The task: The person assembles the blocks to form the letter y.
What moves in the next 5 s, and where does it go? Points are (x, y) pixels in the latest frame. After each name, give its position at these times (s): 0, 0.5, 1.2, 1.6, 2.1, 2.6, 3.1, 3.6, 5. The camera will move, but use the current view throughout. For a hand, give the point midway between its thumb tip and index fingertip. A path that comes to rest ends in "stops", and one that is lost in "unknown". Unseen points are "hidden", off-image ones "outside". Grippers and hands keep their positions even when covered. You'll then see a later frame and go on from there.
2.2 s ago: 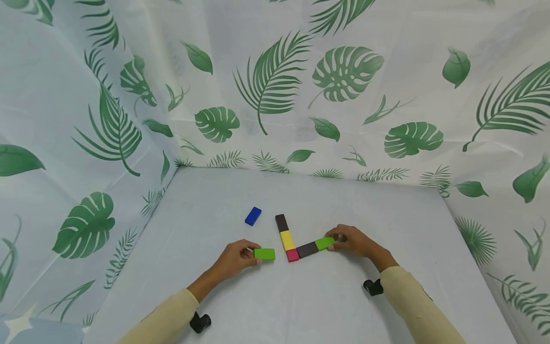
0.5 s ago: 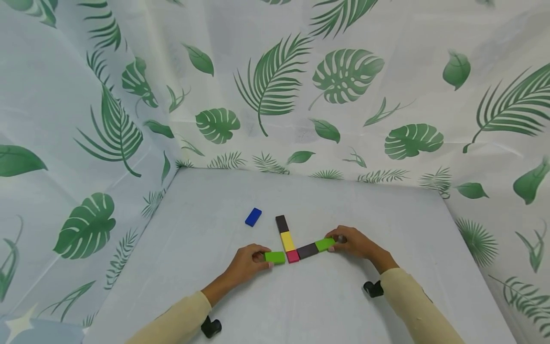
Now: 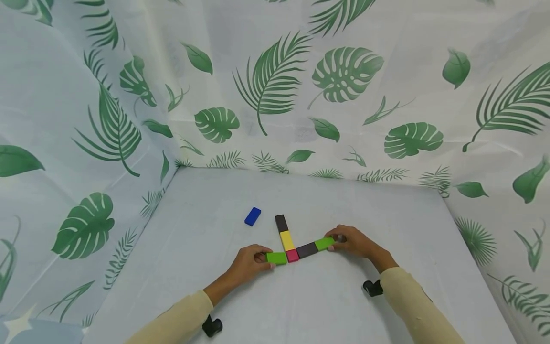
left hand: (283, 259) (283, 260) (282, 261) (282, 262) (282, 261) (282, 262) (282, 261) (276, 246) (266, 216)

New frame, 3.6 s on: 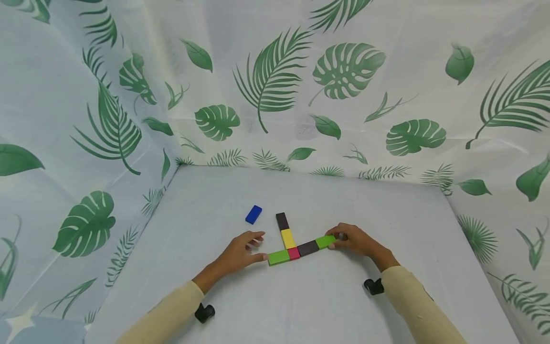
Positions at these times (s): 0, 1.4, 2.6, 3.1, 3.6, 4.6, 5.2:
blue block: (253, 214) (254, 214) (252, 214) (251, 214) (249, 216) (251, 224) (251, 229)
left hand: (277, 244) (267, 214) (263, 215) (262, 214) (260, 217) (261, 225) (263, 230)

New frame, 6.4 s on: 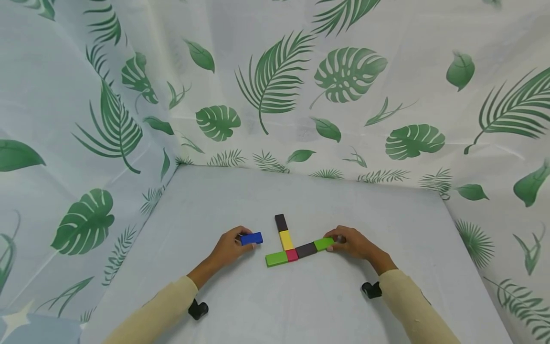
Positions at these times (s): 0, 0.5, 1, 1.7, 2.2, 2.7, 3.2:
blue block: (251, 239) (251, 243) (250, 250) (253, 258) stops
left hand: (263, 240) (264, 244) (263, 250) (266, 258) stops

